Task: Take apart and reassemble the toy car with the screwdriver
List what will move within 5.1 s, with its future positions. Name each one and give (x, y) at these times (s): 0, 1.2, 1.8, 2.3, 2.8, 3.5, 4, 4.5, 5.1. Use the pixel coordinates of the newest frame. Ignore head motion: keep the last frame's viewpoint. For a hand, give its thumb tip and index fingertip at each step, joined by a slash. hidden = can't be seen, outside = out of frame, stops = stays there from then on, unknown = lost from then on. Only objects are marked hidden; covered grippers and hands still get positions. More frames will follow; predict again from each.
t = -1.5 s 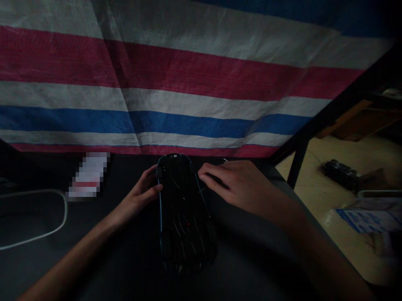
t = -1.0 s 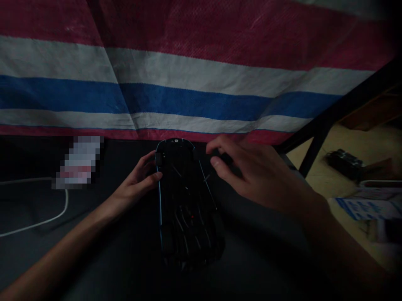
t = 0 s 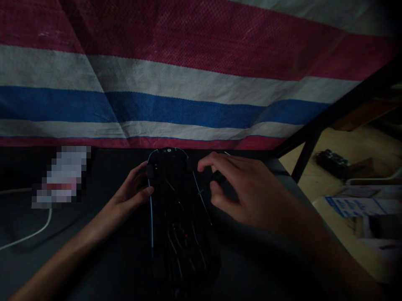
black-handled screwdriver: (221, 182) (217, 181) (225, 180) (221, 192) (230, 183) (236, 170) hidden hidden hidden
right hand: (209, 183)/(198, 175) (208, 179)/(198, 174) (214, 182)/(208, 183) (194, 189)/(212, 201) (206, 195)/(212, 199) (218, 158)/(228, 178) (271, 199)/(261, 193) (270, 205)/(265, 203) (251, 208)/(246, 207)

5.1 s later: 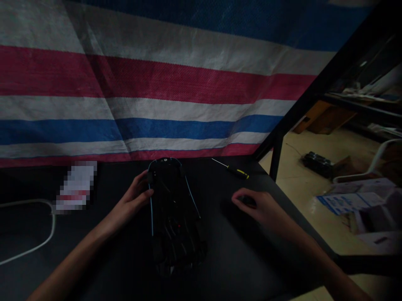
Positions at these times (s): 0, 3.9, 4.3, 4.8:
black-handled screwdriver: hidden (208, 156) (161, 179) (155, 192)
left hand: (152, 188)/(151, 170) (152, 193)/(151, 174) (152, 193)/(152, 173) (150, 196)/(150, 174)
right hand: (233, 201)/(231, 202) (176, 145)/(169, 156) (144, 182)/(152, 191) (139, 196)/(143, 202)

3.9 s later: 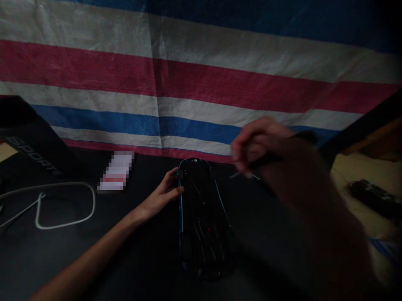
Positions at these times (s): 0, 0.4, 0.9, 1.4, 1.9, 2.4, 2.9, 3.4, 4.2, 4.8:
black-handled screwdriver: (267, 159) (201, 175) (193, 187) (194, 182) (193, 193) (196, 188) (196, 184) (192, 188) (190, 189) (197, 180)
right hand: (230, 143)/(218, 153) (185, 175)/(191, 186) (178, 187)/(180, 194) (181, 181)/(184, 176) (185, 192)/(176, 189) (187, 187)/(181, 186) (183, 187)/(180, 184) (182, 188)/(179, 185) (182, 187)/(177, 185) (187, 181)/(186, 180)

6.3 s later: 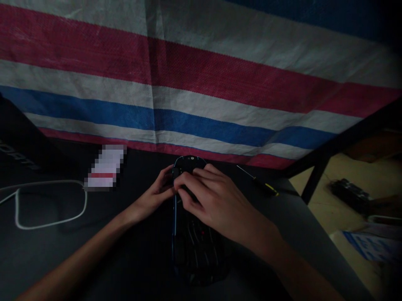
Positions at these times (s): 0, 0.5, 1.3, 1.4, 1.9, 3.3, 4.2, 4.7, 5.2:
right hand: (181, 193)/(176, 192) (183, 191)/(178, 188) (182, 192)/(181, 190) (182, 196)/(178, 192) (180, 193)/(176, 187) (172, 198)/(173, 194) (179, 195)/(170, 185) (174, 192)/(173, 187) (175, 191)/(170, 183)

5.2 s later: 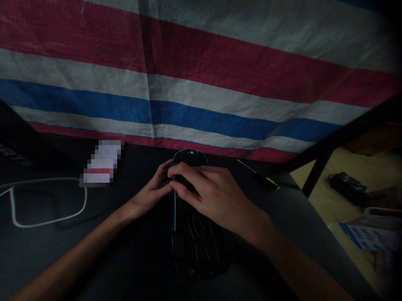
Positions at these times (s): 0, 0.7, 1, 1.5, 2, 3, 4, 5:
black-handled screwdriver: (185, 183) (189, 185) (188, 181) (187, 172) (224, 190) (221, 197) stops
left hand: (175, 185)/(176, 160) (174, 186)/(175, 161) (175, 184)/(176, 161) (177, 181)/(177, 161) (178, 181)/(173, 158) (168, 178)/(174, 171) (174, 185)/(172, 184) (174, 187)/(173, 186)
right hand: (172, 186)/(168, 178) (174, 189)/(175, 186) (173, 184)/(176, 179) (179, 176)/(179, 167) (221, 183)/(220, 182) (223, 181)/(217, 180) (222, 183)/(216, 183) (222, 183)/(216, 184)

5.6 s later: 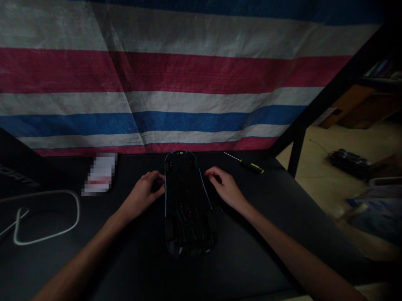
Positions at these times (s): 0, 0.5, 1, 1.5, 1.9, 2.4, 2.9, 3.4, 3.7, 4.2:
right hand: (210, 176)/(204, 178) (210, 177)/(204, 177) (210, 179)/(203, 178) (209, 181)/(203, 178) (209, 181)/(203, 178) (209, 180)/(204, 178) (206, 183)/(203, 178) (204, 184)/(204, 179) stops

